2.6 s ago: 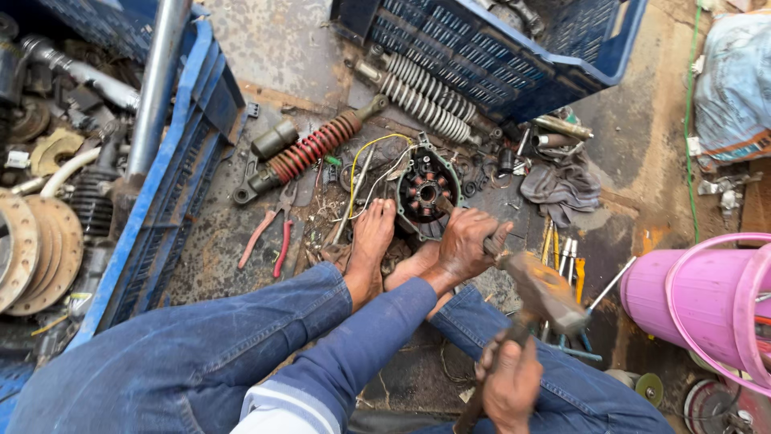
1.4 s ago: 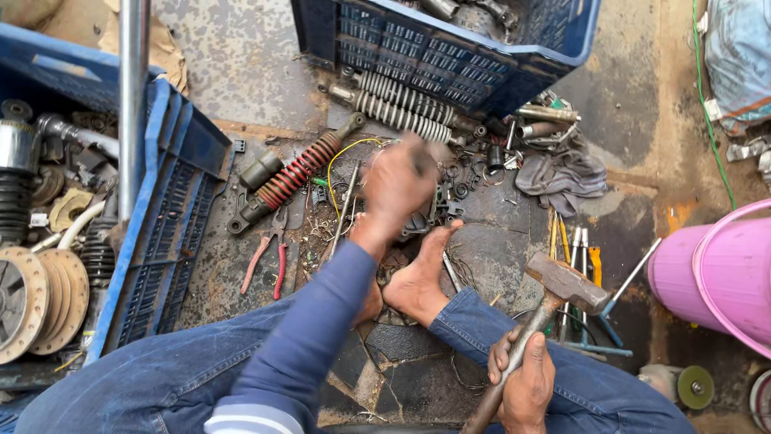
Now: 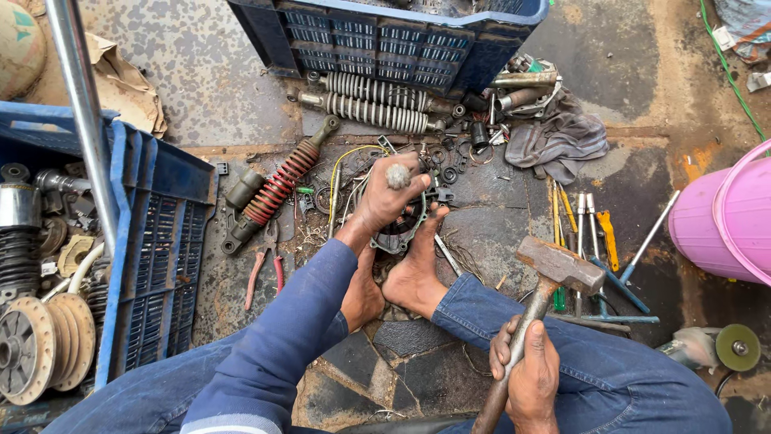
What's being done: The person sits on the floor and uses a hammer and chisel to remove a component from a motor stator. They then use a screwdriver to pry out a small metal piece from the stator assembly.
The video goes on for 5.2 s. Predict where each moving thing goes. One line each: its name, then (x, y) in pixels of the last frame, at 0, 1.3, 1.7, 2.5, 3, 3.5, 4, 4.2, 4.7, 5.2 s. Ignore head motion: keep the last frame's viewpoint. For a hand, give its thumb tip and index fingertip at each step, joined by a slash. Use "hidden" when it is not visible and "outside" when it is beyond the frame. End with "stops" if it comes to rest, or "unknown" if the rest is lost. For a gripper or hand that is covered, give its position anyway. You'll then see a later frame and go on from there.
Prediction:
metal-handled sledge hammer: (537, 306) (533, 298) (554, 153) (582, 53) (597, 60) (559, 67) (589, 134) (596, 226) (547, 302) (540, 296)
steel flat chisel: (396, 181) (412, 130) (431, 126) (422, 121) (412, 120) (401, 124) (408, 160) (514, 221) (511, 259) (511, 254)
left hand: (429, 179)/(402, 185) (441, 141)/(423, 151) (453, 139)/(434, 142) (440, 134)/(430, 145) (432, 130)/(417, 143) (424, 131)/(411, 147) (446, 148)/(429, 160) (521, 231)/(515, 214) (510, 287)/(519, 292) (513, 205)/(516, 193)
right hand: (544, 321)/(511, 329) (538, 314)/(510, 325) (536, 189)/(554, 186) (513, 52)/(535, 67) (481, 137)/(485, 118) (493, 23)/(514, 11) (576, 163)/(592, 148) (594, 247)/(609, 235) (529, 317)/(556, 302) (585, 288)/(590, 282)

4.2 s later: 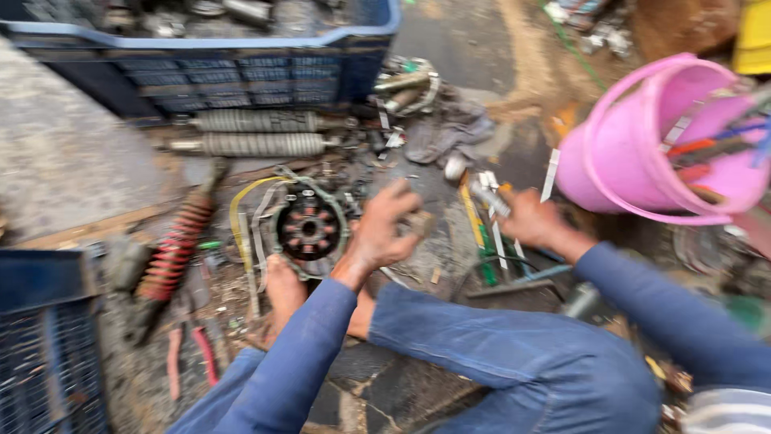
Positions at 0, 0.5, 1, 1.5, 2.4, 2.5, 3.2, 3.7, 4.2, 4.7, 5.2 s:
metal-handled sledge hammer: (492, 200) (477, 279) (469, 273) stops
steel flat chisel: (412, 224) (433, 251) (426, 248) stops
long yellow screwdriver with green handle: (475, 225) (475, 225) (475, 225) (473, 214) (460, 168) (416, 196) (382, 237) (486, 192) (387, 198) (329, 214) (302, 210)
left hand: (421, 232)/(411, 218) (441, 278)/(450, 279) (397, 216)/(398, 203) (277, 212)/(274, 206) (250, 208)/(245, 197) (250, 215)/(244, 197) (266, 230)/(265, 220) (427, 284)/(423, 283) (377, 278)/(371, 280) (298, 231)/(299, 218) (289, 232)/(293, 215)
right hand: (496, 219)/(505, 204) (467, 299)/(485, 276) (501, 258)/(503, 250) (479, 264)/(493, 258) (548, 203)/(543, 180) (506, 222)/(497, 197) (441, 262)/(430, 237) (440, 239)/(422, 228) (431, 255)/(428, 241) (346, 238)/(336, 211) (293, 222)/(271, 185)

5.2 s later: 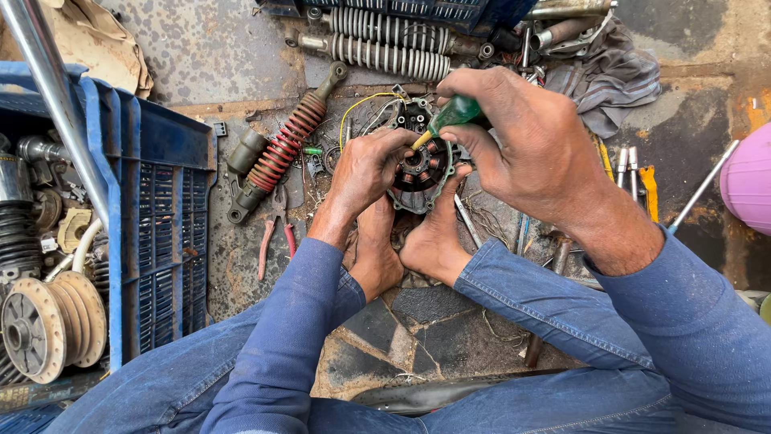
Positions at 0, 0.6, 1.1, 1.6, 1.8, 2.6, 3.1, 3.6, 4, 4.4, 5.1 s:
long yellow screwdriver with green handle: (430, 133) (418, 127) (413, 119) (413, 115) (414, 117) (427, 129) (418, 128) (414, 130) (427, 135) (430, 129) (423, 128)
left hand: (407, 153)/(417, 137) (401, 152)/(411, 137) (415, 149)/(406, 130) (410, 142)/(411, 130) (412, 146)/(414, 129) (412, 149)/(419, 126) (416, 146)/(421, 124) (419, 141)/(401, 135) (420, 150)/(419, 128) (414, 147)/(416, 120) (423, 152)/(423, 128)
right hand: (445, 133)/(447, 81) (400, 143)/(397, 83) (388, 124)/(390, 102) (390, 133)/(409, 86) (405, 125)/(419, 86) (422, 135)/(417, 118) (416, 135)/(418, 118) (408, 136)/(417, 120) (405, 147)/(411, 124) (412, 136)/(416, 120) (421, 133)/(420, 114)

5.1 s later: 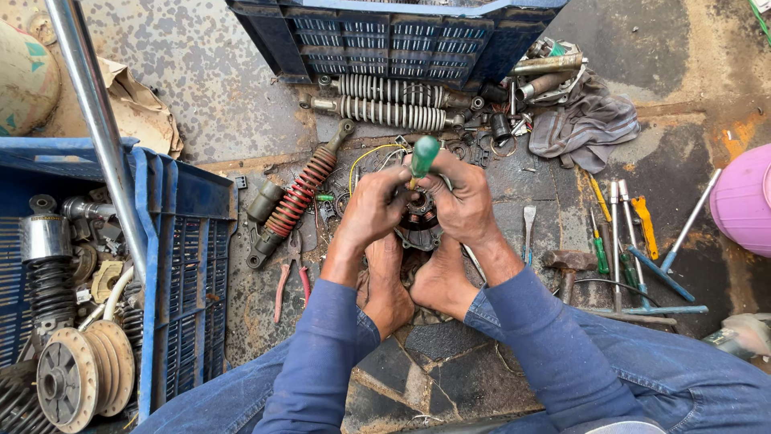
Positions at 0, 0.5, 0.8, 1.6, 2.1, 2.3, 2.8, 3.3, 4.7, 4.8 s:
long yellow screwdriver with green handle: (417, 174) (416, 172) (389, 178) (391, 176) (364, 184) (364, 192) (359, 177) (347, 178) (459, 198) (456, 198)
left hand: (418, 194)/(417, 173) (417, 192)/(415, 180) (421, 181)/(395, 169) (424, 175)/(389, 176) (401, 154)/(361, 181) (398, 151)/(360, 179) (378, 150)/(361, 168) (370, 146)/(355, 168) (446, 209)/(452, 193) (444, 209)/(450, 193)
right hand: (415, 179)/(413, 161) (416, 178)/(402, 155) (423, 190)/(424, 179) (415, 202)/(418, 192) (406, 201)/(417, 191) (402, 204)/(415, 192) (411, 211)/(409, 195) (443, 197)/(434, 187) (468, 204)/(475, 173) (466, 204)/(471, 175)

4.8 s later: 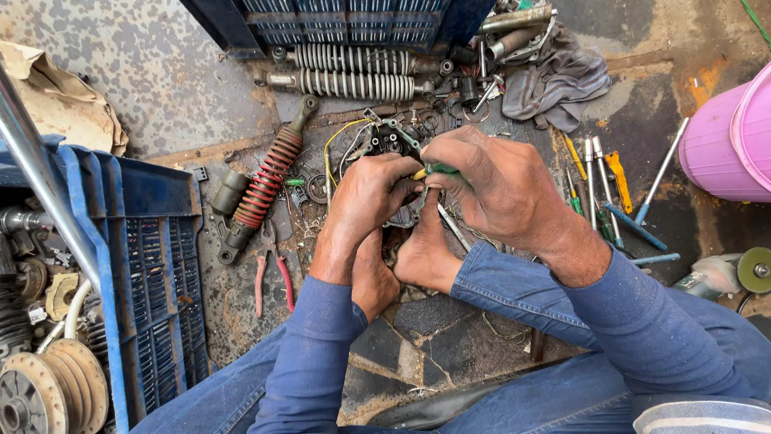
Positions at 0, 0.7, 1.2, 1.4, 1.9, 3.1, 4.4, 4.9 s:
long yellow screwdriver with green handle: (423, 174) (434, 166) (416, 188) (415, 188) (412, 193) (424, 197) (418, 195) (412, 192)
left hand: (413, 187)/(418, 169) (413, 191)/(417, 173) (408, 199)/(410, 185) (414, 198)/(418, 179) (410, 202)/(416, 190) (414, 197)/(414, 186) (426, 209)/(422, 176) (422, 201)/(403, 170)
right hand: (433, 179)/(433, 147) (432, 188)/(415, 168) (439, 204)/(440, 216) (431, 182)/(445, 203) (431, 169)/(423, 198) (427, 226)/(431, 203) (413, 212)/(416, 192) (400, 224)/(404, 204)

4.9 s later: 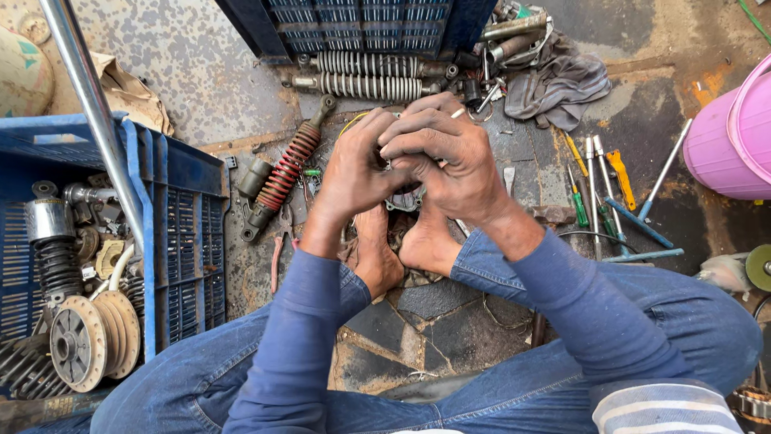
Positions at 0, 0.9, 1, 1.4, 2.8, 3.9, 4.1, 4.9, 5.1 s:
long yellow screwdriver with green handle: (401, 151) (409, 137) (412, 139) (411, 133) (414, 144) (355, 126) stops
left hand: (414, 167)/(397, 138) (419, 156)/(396, 141) (421, 157)/(397, 137) (421, 157)/(403, 131) (421, 159)/(414, 136) (386, 133)/(377, 120) (378, 127)/(371, 113) stops
right hand: (385, 168)/(389, 151) (397, 157)/(403, 131) (392, 156)/(399, 131) (402, 148)/(400, 124) (394, 143)/(389, 122) (405, 175)/(415, 169) stops

